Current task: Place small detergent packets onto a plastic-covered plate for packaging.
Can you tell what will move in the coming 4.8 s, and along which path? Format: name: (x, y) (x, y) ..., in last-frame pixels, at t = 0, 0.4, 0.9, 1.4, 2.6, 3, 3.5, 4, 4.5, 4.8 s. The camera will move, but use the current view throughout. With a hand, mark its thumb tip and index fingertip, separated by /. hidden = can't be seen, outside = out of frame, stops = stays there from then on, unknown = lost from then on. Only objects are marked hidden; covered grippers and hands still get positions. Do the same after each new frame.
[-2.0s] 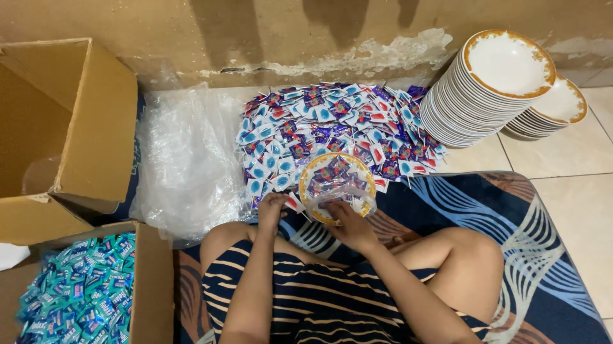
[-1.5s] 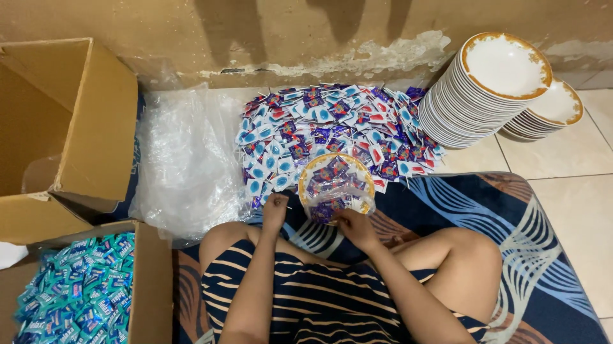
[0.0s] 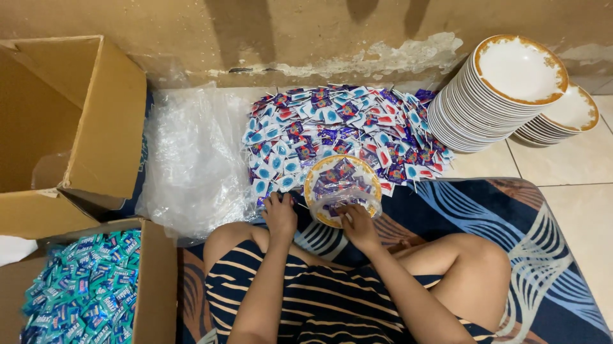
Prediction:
small purple and white packet: (285, 199) (307, 203) (320, 217) hidden hidden hidden hidden hidden hidden hidden
small purple and white packet: hidden hidden hidden hidden (297, 206) (300, 211) (290, 198) (311, 218) hidden hidden
left hand: (291, 203)/(290, 202) (307, 204)/(309, 198) (318, 216)/(325, 208) (287, 197)/(286, 194) (287, 199)/(286, 198) (301, 216)/(293, 202) (286, 189)/(283, 191) (313, 210)/(308, 210) (285, 206)/(278, 191) (287, 206)/(283, 197)
right hand: (341, 217)/(339, 214) (342, 213)/(338, 202) (338, 226)/(337, 222) (353, 213)/(351, 208) (351, 208)/(349, 206) (350, 214)/(347, 212) (340, 213)/(338, 206) (332, 226)/(333, 222) (355, 219)/(356, 226) (346, 206)/(340, 211)

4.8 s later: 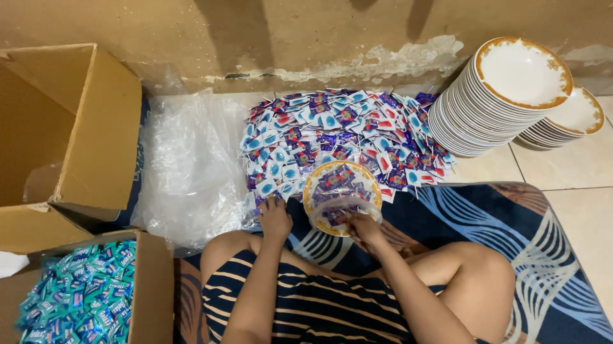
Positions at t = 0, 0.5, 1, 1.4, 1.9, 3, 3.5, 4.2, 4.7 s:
small purple and white packet: hidden hidden hidden hidden (288, 206) (290, 205) (290, 210) (287, 206) (303, 205)
left hand: (287, 216)/(283, 206) (280, 215)/(280, 199) (280, 213)/(279, 199) (281, 214)/(283, 197) (277, 201)/(279, 195) (297, 223)/(293, 203) (289, 219)/(289, 214) (311, 214)/(289, 206) (305, 208)/(295, 193)
right hand: (348, 216)/(342, 221) (332, 210)/(331, 212) (344, 219)/(339, 219) (336, 212)/(332, 216) (348, 215)/(345, 222) (354, 227)/(349, 230) (337, 222)/(334, 217) (326, 215)/(334, 221) (348, 209)/(344, 198)

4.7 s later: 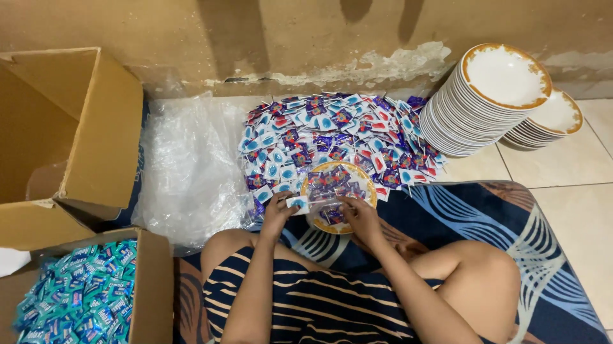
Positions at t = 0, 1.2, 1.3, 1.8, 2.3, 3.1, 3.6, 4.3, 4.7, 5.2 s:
small purple and white packet: (298, 204) (336, 217) hidden hidden hidden hidden hidden hidden hidden hidden
small purple and white packet: hidden hidden hidden hidden hidden (259, 203) (316, 206) hidden hidden hidden
left hand: (300, 207)/(290, 192) (341, 233)/(330, 212) (336, 234)/(332, 219) (321, 226)/(323, 205) (321, 222)/(323, 224) (272, 210)/(272, 208) (318, 212)/(310, 198) (286, 207)/(283, 192) (285, 214)/(282, 194) (282, 214)/(282, 203)
right hand: (341, 208)/(337, 197) (358, 237)/(362, 224) (360, 236)/(365, 224) (355, 218)/(353, 215) (348, 209)/(352, 216) (360, 222)/(357, 222) (349, 213)/(343, 206) (354, 226)/(350, 223) (348, 206)/(345, 209) (353, 215)/(349, 220)

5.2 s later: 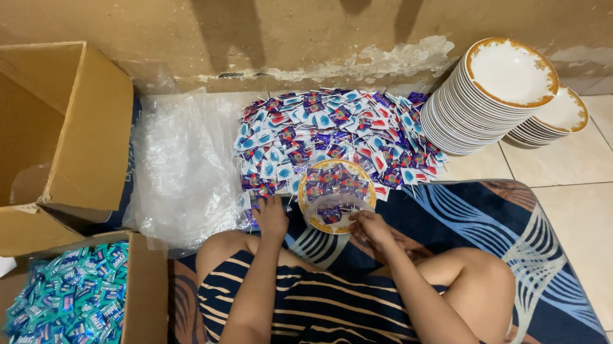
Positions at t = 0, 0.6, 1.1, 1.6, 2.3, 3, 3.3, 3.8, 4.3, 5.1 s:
small purple and white packet: (284, 200) (320, 209) hidden hidden hidden hidden hidden hidden hidden hidden
small purple and white packet: hidden hidden hidden (288, 203) (323, 208) (331, 214) hidden hidden hidden hidden
left hand: (281, 213)/(280, 202) (320, 207)/(310, 206) (294, 201)/(297, 209) (294, 215)/(292, 202) (313, 218)/(317, 210) (300, 213)/(303, 211) (293, 204)/(292, 197) (297, 196)/(293, 183) (284, 202)/(284, 186) (310, 218)/(312, 213)
right hand: (353, 215)/(348, 219) (334, 222)/(331, 213) (349, 229)/(349, 226) (340, 210)/(339, 207) (341, 219)/(343, 197) (343, 220)/(343, 207) (337, 229)/(340, 211) (335, 232)/(343, 212) (337, 232)/(341, 216) (344, 229)/(342, 225)

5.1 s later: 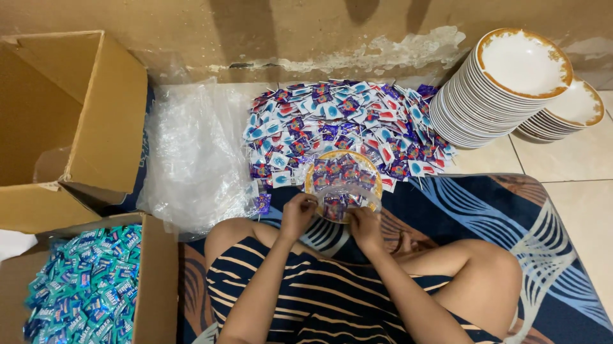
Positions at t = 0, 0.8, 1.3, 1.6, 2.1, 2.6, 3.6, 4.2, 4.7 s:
small purple and white packet: hidden hidden (273, 179) (321, 205) (336, 203) hidden hidden hidden hidden
small purple and white packet: hidden hidden hidden hidden hidden hidden (294, 181) (344, 215) hidden
left hand: (315, 205)/(318, 200) (290, 203)/(285, 176) (270, 187)/(268, 183) (314, 207)/(319, 199) (303, 196)/(303, 197) (283, 198)/(278, 184) (298, 187)/(298, 181) (338, 219)/(338, 209) (351, 235)/(354, 207)
right hand: (349, 217)/(347, 213) (321, 227)/(323, 203) (349, 210)/(350, 202) (353, 202)/(351, 194) (349, 215)/(349, 201) (335, 226)/(334, 210) (362, 208)/(358, 202) (349, 217)/(346, 213) (403, 189)/(410, 182)

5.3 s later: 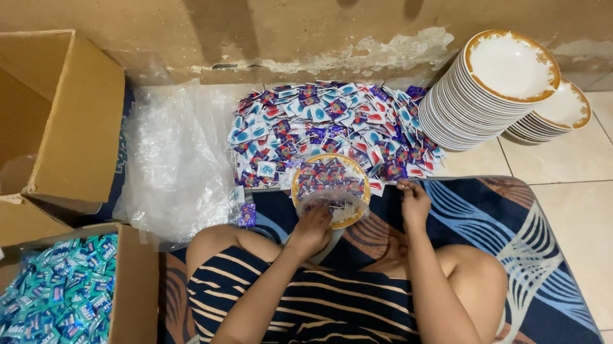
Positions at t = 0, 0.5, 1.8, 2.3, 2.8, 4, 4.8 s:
small purple and white packet: (394, 172) (334, 211) hidden hidden hidden hidden hidden
small purple and white packet: hidden hidden (371, 191) (335, 217) hidden hidden hidden
small purple and white packet: hidden hidden hidden (382, 180) (382, 180) (331, 209) hidden
left hand: (331, 230)/(332, 216) (322, 223)/(321, 210) (326, 223)/(330, 211) (328, 229)/(331, 218) (335, 235)/(332, 218) (313, 223)/(314, 214) (334, 235)/(334, 217)
right hand: (408, 187)/(402, 181) (355, 216)/(346, 213) (386, 192)/(380, 188) (347, 221)/(341, 211) (369, 204)/(364, 202) (348, 220)/(342, 209) (384, 196)/(393, 170)

